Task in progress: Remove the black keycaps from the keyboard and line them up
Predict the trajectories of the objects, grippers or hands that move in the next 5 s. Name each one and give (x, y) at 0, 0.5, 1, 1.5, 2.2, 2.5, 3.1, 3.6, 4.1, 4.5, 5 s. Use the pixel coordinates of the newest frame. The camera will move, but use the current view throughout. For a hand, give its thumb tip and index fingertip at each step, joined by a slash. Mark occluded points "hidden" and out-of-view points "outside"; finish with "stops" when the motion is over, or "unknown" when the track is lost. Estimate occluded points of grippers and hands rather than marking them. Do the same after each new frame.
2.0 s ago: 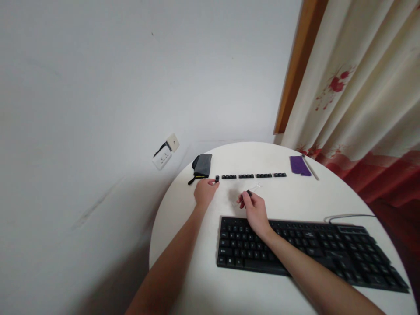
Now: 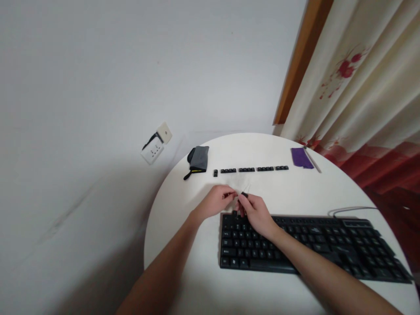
wire keycap puller with black handle: (245, 195) (258, 186) (257, 186) (258, 188) (249, 199) (239, 183) (229, 180) (226, 175) stops
black keycap: (236, 207) (242, 194) (241, 195) (238, 190) (235, 197) (230, 186) (223, 183) (222, 178) (220, 176) stops
left hand: (235, 195)/(237, 201) (243, 200)/(245, 193) (242, 199)/(246, 196) (240, 195)/(238, 190) (239, 203)/(236, 195) (203, 168)/(209, 176) (195, 169)/(202, 176) stops
right hand: (240, 195)/(238, 210) (253, 184)/(246, 193) (251, 186)/(246, 197) (252, 186)/(246, 191) (238, 199)/(236, 199) (232, 189)/(233, 189) (226, 185)/(227, 185) (224, 180)/(226, 182) (223, 178)/(224, 179) stops

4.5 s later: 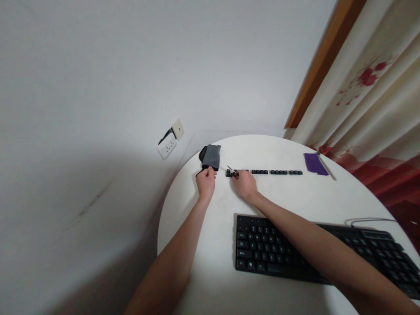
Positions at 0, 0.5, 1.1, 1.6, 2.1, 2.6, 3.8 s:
wire keycap puller with black handle: (236, 174) (236, 175) (236, 175) (272, 182) (265, 219) (260, 217) (280, 205)
black keycap: hidden hidden hidden hidden hidden (256, 227) (262, 205)
left hand: (211, 167)/(216, 175) (211, 167)/(217, 175) (211, 167)/(217, 175) (216, 167)/(221, 175) (252, 222)/(252, 218) (254, 236)/(250, 227) (263, 208)/(265, 205)
right hand: (235, 178)/(235, 179) (235, 178)/(235, 179) (235, 178)/(235, 179) (267, 181)/(256, 182) (259, 221)/(256, 226) (256, 220)/(254, 229) (270, 201)/(266, 207)

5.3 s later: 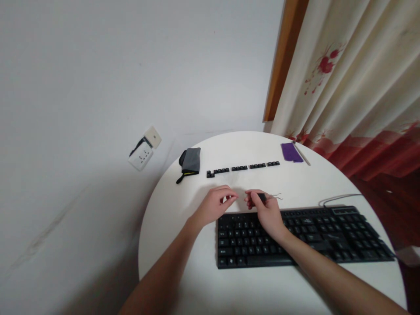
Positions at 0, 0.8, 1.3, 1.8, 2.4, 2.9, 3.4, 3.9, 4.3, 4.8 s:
wire keycap puller with black handle: (261, 197) (259, 199) (256, 207) (242, 179) (228, 178) (224, 174) stops
black keycap: (229, 198) (237, 200) (239, 204) (232, 182) (222, 182) (219, 177) stops
left hand: (236, 198)/(239, 200) (236, 201)/(239, 199) (239, 205)/(234, 200) (198, 173)/(203, 177) stops
right hand: (251, 192)/(245, 194) (251, 196)/(244, 200) (240, 208)/(240, 206) (232, 185)/(233, 182) (225, 185)/(225, 181) (222, 180)/(223, 180) stops

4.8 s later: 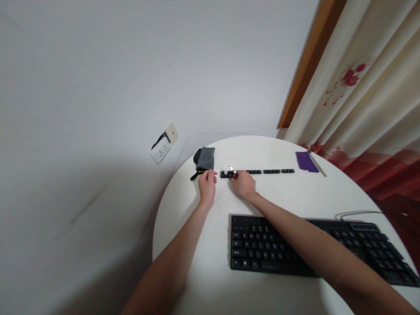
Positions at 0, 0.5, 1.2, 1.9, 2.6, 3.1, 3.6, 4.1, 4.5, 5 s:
wire keycap puller with black handle: (235, 175) (235, 175) (266, 181) (261, 222) (266, 206) (280, 201) (278, 205) stops
black keycap: hidden hidden hidden (254, 227) (257, 221) (260, 207) (258, 205) (260, 207) (260, 207) (260, 212)
left hand: (212, 172)/(216, 175) (213, 172)/(217, 175) (222, 173)/(226, 179) (244, 189)/(246, 195) (245, 191)/(247, 197) (262, 215)/(264, 206) (259, 210)/(262, 204) (259, 210)/(263, 206) (260, 209)/(264, 207) (260, 213)/(268, 212)
right hand: (234, 179)/(234, 180) (234, 179)/(234, 179) (261, 180)/(255, 188) (257, 224)/(252, 229) (261, 206)/(258, 219) (273, 201)/(266, 204) (269, 202)/(260, 202) (269, 202)/(261, 205) (269, 202)/(260, 205) (268, 202)/(265, 214)

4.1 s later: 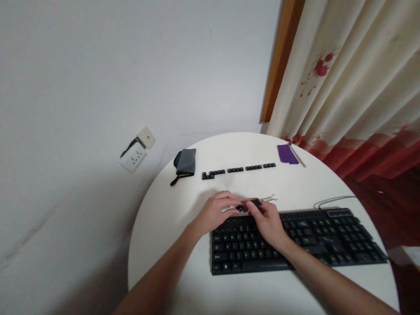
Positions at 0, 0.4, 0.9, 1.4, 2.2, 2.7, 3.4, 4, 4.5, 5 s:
wire keycap puller with black handle: (256, 202) (255, 201) (255, 201) (255, 202) (254, 211) (253, 209) (225, 184) (226, 182) (224, 175) (223, 174)
black keycap: (240, 208) (240, 208) (240, 213) (240, 213) (238, 206) (236, 205) (218, 186) (219, 185) (216, 178) (216, 177)
left hand: (239, 211)/(243, 206) (240, 210)/(244, 208) (240, 214)/(247, 212) (240, 214)/(247, 213) (242, 212)/(240, 205) (234, 212)/(234, 201) (172, 175)/(189, 177) (172, 175)/(188, 177) (174, 175)/(190, 178) (176, 174)/(191, 178)
right hand: (247, 202)/(241, 205) (248, 202)/(241, 205) (247, 202)/(245, 214) (247, 201)/(245, 214) (243, 209)/(240, 208) (239, 208)/(236, 204) (222, 187)/(223, 189) (222, 187)/(224, 188) (221, 181)/(222, 181) (220, 180)/(221, 180)

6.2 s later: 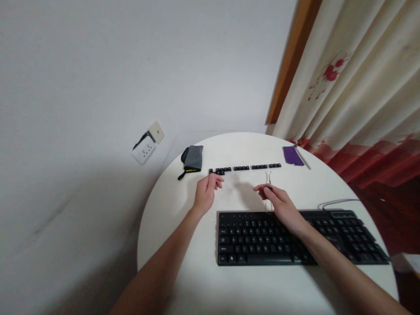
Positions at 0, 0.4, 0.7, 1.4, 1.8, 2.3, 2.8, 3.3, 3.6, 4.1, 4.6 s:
wire keycap puller with black handle: (270, 189) (264, 210) (257, 219) (253, 211) (253, 209) (267, 200) stops
black keycap: (244, 224) (244, 224) (244, 224) (246, 225) (246, 224) (250, 210) stops
left hand: (215, 175)/(223, 182) (227, 183)/(232, 190) (228, 183)/(231, 191) (229, 184)/(232, 192) (229, 185)/(233, 193) (242, 199)/(242, 199) (250, 215)/(251, 207) (250, 212)/(250, 207) (250, 212)/(249, 208) (250, 212)/(251, 208) (249, 214)/(255, 210)
right hand: (265, 188)/(256, 191) (257, 210)/(251, 212) (251, 219)/(244, 223) (248, 213)/(251, 224) (248, 211)/(248, 222) (260, 200)/(252, 201) (258, 205)/(250, 205) (258, 203)/(248, 201) stops

